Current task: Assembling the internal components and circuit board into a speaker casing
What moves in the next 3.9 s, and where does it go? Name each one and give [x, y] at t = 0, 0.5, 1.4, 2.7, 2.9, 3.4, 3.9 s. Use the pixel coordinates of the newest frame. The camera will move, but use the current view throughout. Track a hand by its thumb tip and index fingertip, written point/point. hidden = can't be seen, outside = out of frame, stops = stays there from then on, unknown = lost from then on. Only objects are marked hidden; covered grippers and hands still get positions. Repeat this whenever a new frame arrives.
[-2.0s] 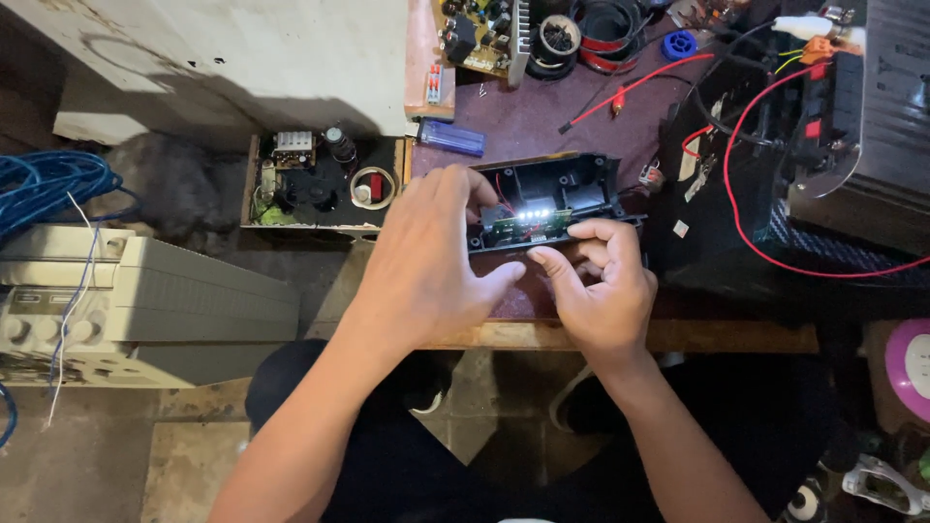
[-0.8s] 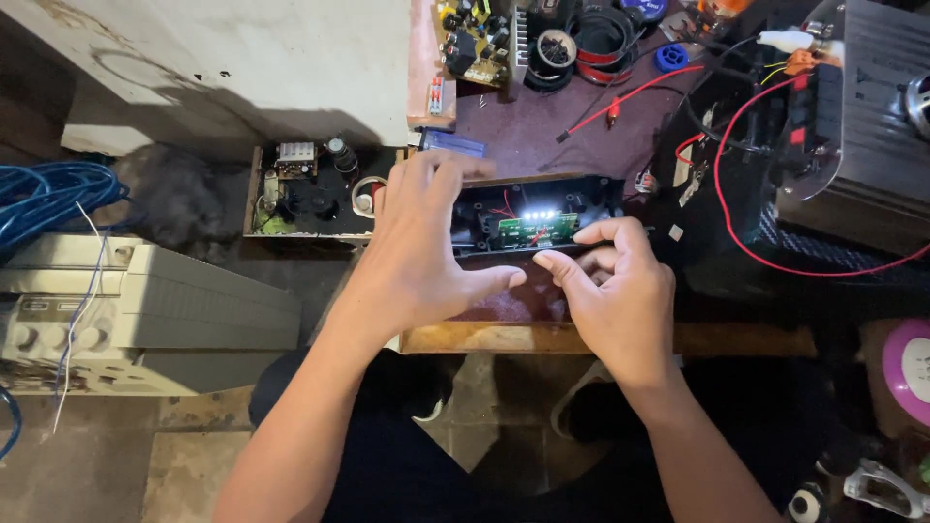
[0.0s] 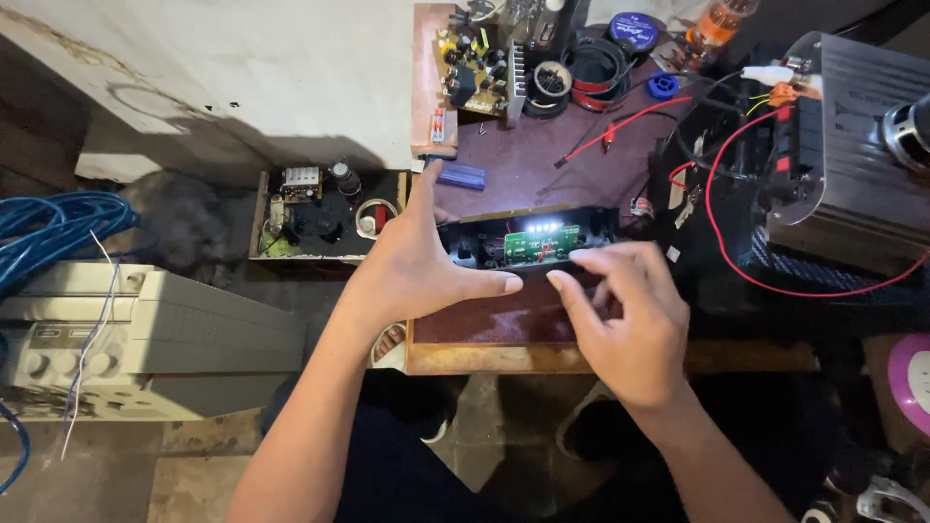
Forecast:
right hand: [560, 273]/[574, 258] [543, 276]/[552, 261] stops

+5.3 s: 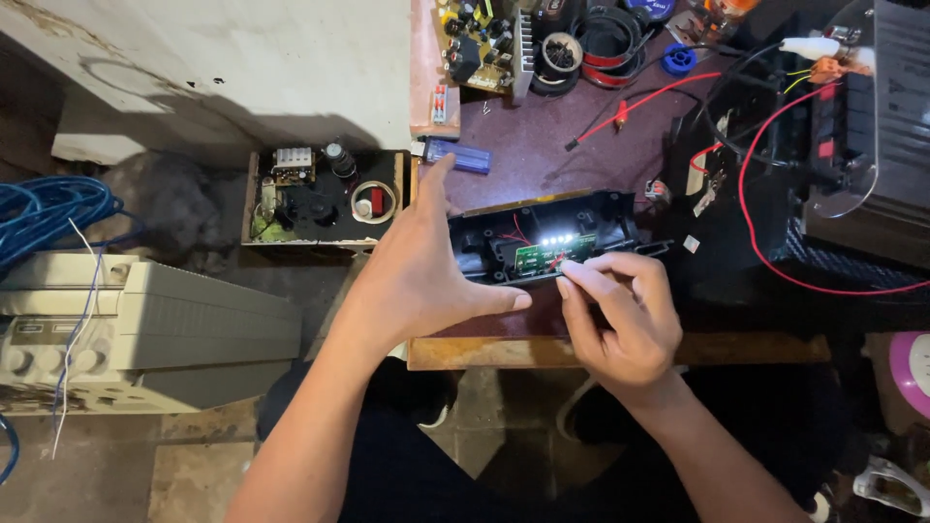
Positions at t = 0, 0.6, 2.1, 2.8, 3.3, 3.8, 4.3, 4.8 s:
black plastic speaker casing: [541, 237] [544, 235] [551, 254] [560, 256] [549, 255] [542, 255] stops
green circuit board with LEDs: [555, 254] [556, 249] [561, 288] [563, 277] stops
left hand: [529, 305]/[448, 155] [529, 297]/[449, 148] [509, 344]/[513, 192] [537, 310]/[544, 272] [514, 331]/[491, 157] [521, 324]/[493, 162] stops
right hand: [567, 275]/[567, 259] [555, 283]/[589, 261] [574, 294]/[599, 292] [597, 294]/[605, 299] [583, 291]/[584, 291] [563, 283]/[575, 287] [569, 283]/[572, 290] [563, 285]/[567, 290]

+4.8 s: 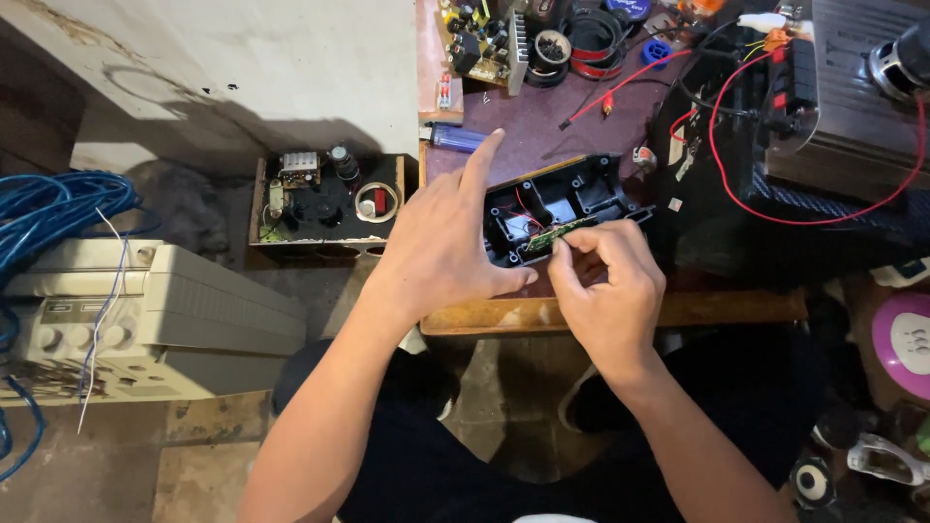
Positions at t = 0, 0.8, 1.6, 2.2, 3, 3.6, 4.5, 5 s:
left hand: [522, 278]/[495, 134] [524, 283]/[497, 136] [551, 229]/[540, 223] [550, 230]/[545, 229] [547, 233]/[544, 231] [554, 243]/[552, 207] [558, 239]/[533, 235] [559, 239]/[531, 235]
right hand: [563, 239]/[567, 241] [564, 246]/[572, 244] [570, 239]/[575, 241] [571, 233]/[573, 239] [568, 235]/[572, 239] [578, 236]/[580, 238] stops

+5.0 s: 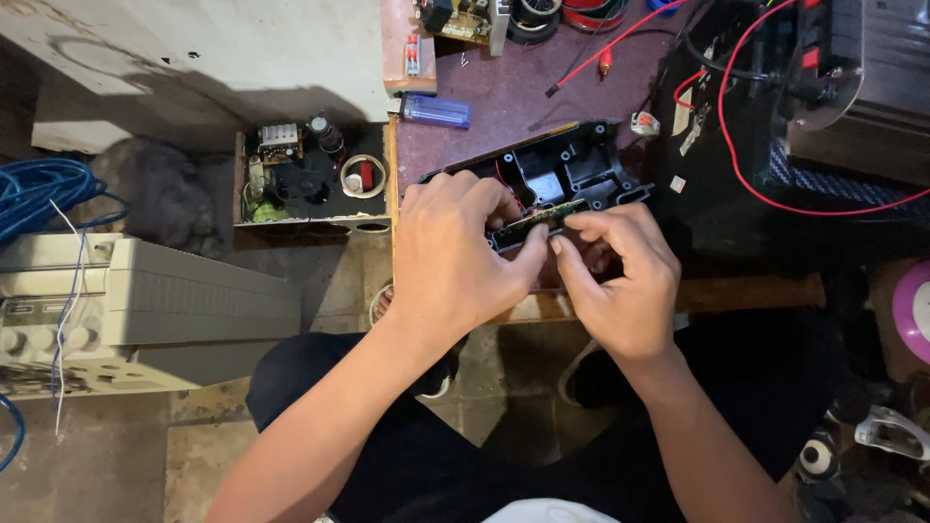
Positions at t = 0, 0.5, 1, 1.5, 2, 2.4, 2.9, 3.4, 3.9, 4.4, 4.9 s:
left hand: [539, 230]/[507, 227] [534, 228]/[504, 227] [534, 228]/[502, 227] [532, 223]/[500, 219] [526, 215]/[468, 149] [525, 217]/[447, 123] [529, 224]/[443, 123] [529, 222]/[446, 121] [529, 222]/[446, 123] [530, 230]/[438, 120] [529, 231]/[432, 120]
right hand: [563, 235]/[569, 221] [564, 236]/[568, 222] [562, 236]/[567, 221] [557, 234]/[568, 220] [552, 231]/[564, 223] [550, 231]/[563, 223] [554, 237]/[566, 230] [552, 234]/[566, 229] [551, 235]/[564, 231] [590, 198]/[569, 180] [517, 136]/[509, 148]

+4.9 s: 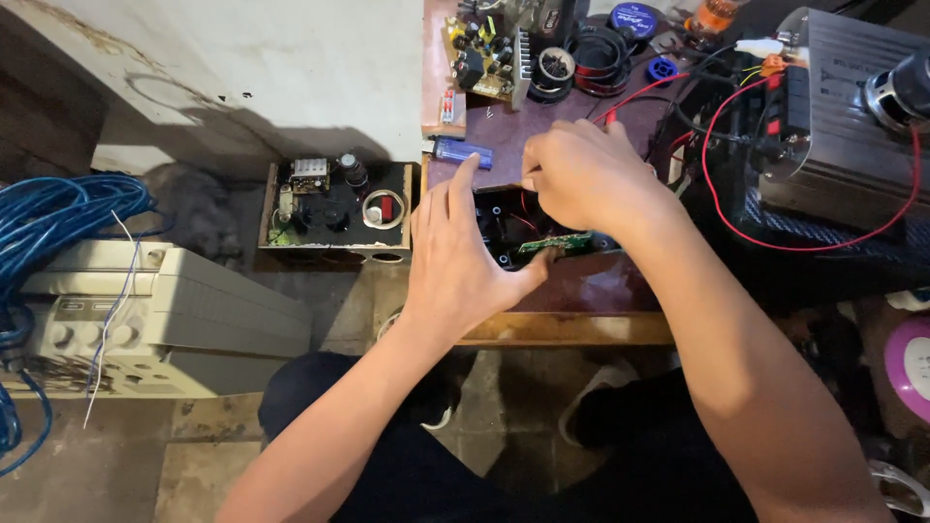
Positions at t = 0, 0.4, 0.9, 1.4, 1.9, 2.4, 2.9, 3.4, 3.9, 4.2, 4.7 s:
black plastic speaker casing: [546, 227] [543, 226] [544, 226] [544, 224] [547, 217] [545, 215] [539, 239] [531, 251] [525, 248] [534, 244] [545, 240]
left hand: [547, 256]/[472, 157] [548, 253]/[471, 158] [546, 254]/[472, 156] [549, 251]/[472, 156] [548, 250]/[467, 149] [549, 244]/[469, 148] [543, 288]/[471, 178] [513, 270]/[464, 194] [498, 271]/[465, 191] [517, 233]/[514, 204] [512, 224]/[543, 224]
right hand: [539, 175]/[530, 186] [544, 171]/[532, 187] [536, 174]/[531, 184] [530, 158]/[518, 158] [589, 258]/[594, 222] [592, 251]/[599, 228] [600, 268]/[603, 241] [587, 287]/[605, 244] [566, 267]/[584, 247] [572, 274]/[585, 250] [572, 277]/[587, 251]

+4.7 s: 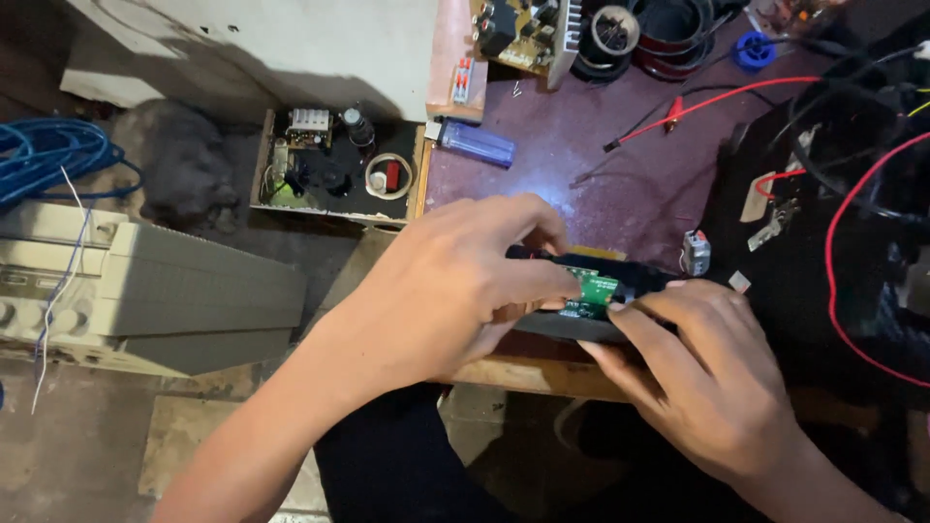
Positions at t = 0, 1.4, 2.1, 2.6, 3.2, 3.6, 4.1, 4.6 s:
black plastic speaker casing: [564, 298] [576, 294] [569, 293] [555, 290] [550, 274] stops
green circuit board with LEDs: [580, 292] [588, 282] [580, 270] [563, 275] [559, 276] [558, 280] [563, 274] [564, 272]
left hand: [522, 276]/[563, 290] [541, 284]/[549, 285] [540, 266]/[553, 272] [559, 331]/[525, 258] [543, 305]/[525, 272] [548, 307]/[520, 287] [545, 326]/[524, 269] [546, 325]/[525, 268]
right hand: [593, 340]/[618, 313] [598, 329]/[605, 302] [596, 310]/[598, 281] [599, 306]/[597, 283] [593, 310]/[579, 297] [599, 316]/[575, 302] [615, 304]/[574, 287] [611, 303]/[567, 289]

